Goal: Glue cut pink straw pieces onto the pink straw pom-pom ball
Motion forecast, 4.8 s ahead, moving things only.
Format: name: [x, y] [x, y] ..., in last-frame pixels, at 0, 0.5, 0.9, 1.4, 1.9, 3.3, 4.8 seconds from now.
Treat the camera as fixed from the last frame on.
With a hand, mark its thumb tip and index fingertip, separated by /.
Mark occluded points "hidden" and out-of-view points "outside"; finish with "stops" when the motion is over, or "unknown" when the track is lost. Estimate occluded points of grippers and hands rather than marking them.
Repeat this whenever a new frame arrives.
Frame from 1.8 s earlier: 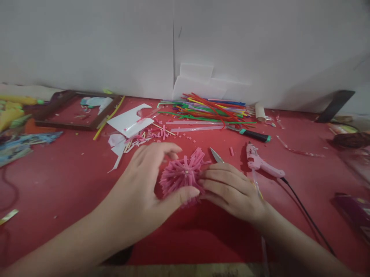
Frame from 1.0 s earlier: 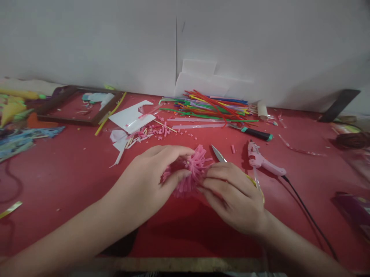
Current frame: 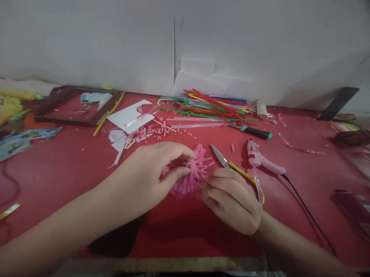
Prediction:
left hand: [189, 168]/[194, 161] [190, 167]/[193, 162] [189, 166]/[192, 163] [188, 167]/[192, 163] [189, 167]/[193, 164] [192, 205]/[182, 158] [188, 174]/[181, 160]
right hand: [204, 188]/[203, 195] [207, 189]/[203, 189] [205, 186]/[202, 182] [200, 195]/[200, 187] [207, 184]/[196, 187] [201, 194]/[196, 182] [189, 164]/[188, 162]

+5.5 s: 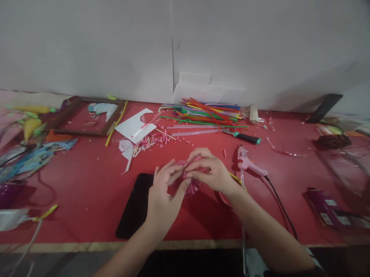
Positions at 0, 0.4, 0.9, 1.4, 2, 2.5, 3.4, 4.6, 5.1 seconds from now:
pink straw pom-pom ball: [186, 177] [185, 177] [185, 177] [184, 178] [184, 179] [188, 177] [185, 175] [180, 160] [175, 157]
pink hot glue gun: [246, 162] [246, 162] [246, 162] [246, 162] [246, 162] [246, 162] [248, 163] hidden [239, 175]
left hand: [188, 180]/[182, 170] [186, 179]/[183, 169] [187, 178]/[188, 167] [188, 176]/[189, 168] [187, 176]/[189, 168] [188, 175]/[191, 166] [186, 191]/[178, 153] [184, 164]/[176, 152] [180, 165]/[169, 150]
right hand: [186, 175]/[185, 172] [186, 175]/[185, 173] [193, 199]/[194, 182] [196, 190]/[195, 192] [194, 194]/[193, 191] [245, 171]/[244, 165] [256, 178]/[256, 163] unknown

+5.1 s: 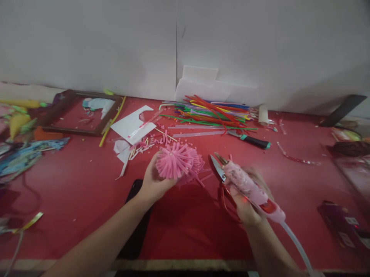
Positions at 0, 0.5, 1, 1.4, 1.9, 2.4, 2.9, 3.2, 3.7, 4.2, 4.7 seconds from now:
pink straw pom-pom ball: [176, 163] [182, 165] [181, 165] [180, 164] [178, 162] [182, 166] [186, 171] [185, 171] [183, 167] [172, 159] [182, 175]
pink hot glue gun: [251, 190] [224, 193] [222, 194] [222, 193] [223, 194] [229, 199] [230, 200] [230, 200] [225, 200] [240, 176] [247, 180]
left hand: [181, 174]/[169, 154] [187, 179]/[177, 155] [186, 179]/[177, 154] [186, 179]/[175, 154] [182, 176]/[172, 153] [186, 181]/[176, 155] [189, 190]/[182, 158] [188, 188]/[181, 158] [187, 182]/[177, 157] [180, 167]/[167, 152] [184, 184]/[174, 164]
right hand: [231, 184]/[230, 183] [223, 195]/[218, 192] [224, 196]/[219, 196] [224, 196]/[220, 196] [225, 197]/[223, 198] [227, 202]/[221, 194] [227, 198]/[223, 199] [228, 197]/[225, 201] [226, 200]/[223, 190] [254, 186]/[245, 173] [212, 175]/[208, 176]

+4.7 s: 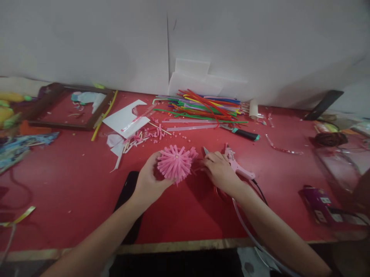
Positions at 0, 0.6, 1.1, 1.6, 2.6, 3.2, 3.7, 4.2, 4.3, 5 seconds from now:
cut pink straw piece: hidden [221, 166] [199, 198] [202, 216] [188, 214] [189, 170] [185, 171] hidden hidden hidden
right hand: [204, 166]/[201, 167] [222, 168]/[221, 169] [199, 205]/[199, 200] [192, 228]/[193, 220] [199, 211]/[195, 219] [195, 176]/[191, 176] [191, 179]/[186, 177] [192, 180]/[183, 181] [190, 178]/[184, 180] [190, 174]/[191, 170]

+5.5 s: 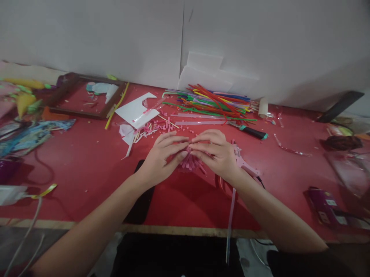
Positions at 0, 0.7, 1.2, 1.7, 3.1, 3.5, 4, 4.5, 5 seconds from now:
pink straw pom-pom ball: [188, 155] [188, 156] [188, 156] [188, 157] [188, 156] [187, 161] [182, 158] stops
pink hot glue gun: [242, 161] [242, 161] [242, 161] [242, 161] [242, 161] [242, 161] [239, 158] [255, 149] [252, 152]
short pink straw piece: hidden hidden hidden hidden hidden hidden hidden [225, 131] [219, 136]
left hand: [186, 153]/[192, 147] [188, 154]/[194, 147] [186, 154]/[191, 146] [185, 154]/[192, 148] [196, 155]/[193, 142] [192, 156]/[192, 150] [182, 150]/[185, 140] [206, 137]/[208, 124] [214, 136]/[212, 133]
right hand: [192, 151]/[189, 149] [194, 154]/[193, 154] [196, 151]/[195, 155] [196, 150]/[193, 155] [204, 147]/[202, 150] [239, 139]/[235, 142] [246, 171]/[245, 161] [248, 168]/[238, 156] [243, 172]/[233, 160]

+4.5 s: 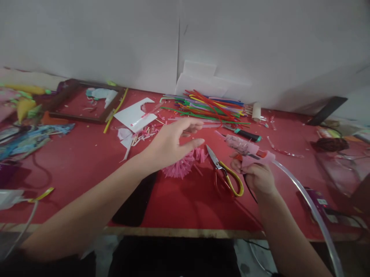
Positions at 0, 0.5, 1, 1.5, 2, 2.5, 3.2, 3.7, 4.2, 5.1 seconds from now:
pink hot glue gun: [247, 151] [243, 153] [242, 154] [248, 152] [265, 141] [238, 147] [239, 153] [240, 155] [241, 157] [233, 152]
short pink straw piece: [219, 134] [212, 139] [210, 140] [204, 133] [191, 140] stops
left hand: [200, 140]/[203, 128] [208, 139]/[206, 136] [204, 137]/[201, 136] [197, 131]/[191, 127] [189, 136]/[190, 135] [171, 121]/[178, 128] [183, 156]/[186, 144] [162, 145]/[169, 143] [181, 154]/[183, 149] [181, 194]/[169, 141]
right hand: [242, 169]/[232, 158] [236, 173]/[227, 162] [235, 173]/[228, 163] [242, 173]/[234, 160] [252, 158]/[249, 151] [230, 158]/[226, 152] [227, 160]/[227, 163] [228, 163]/[228, 167] [229, 162]/[228, 164] [245, 159]/[239, 149]

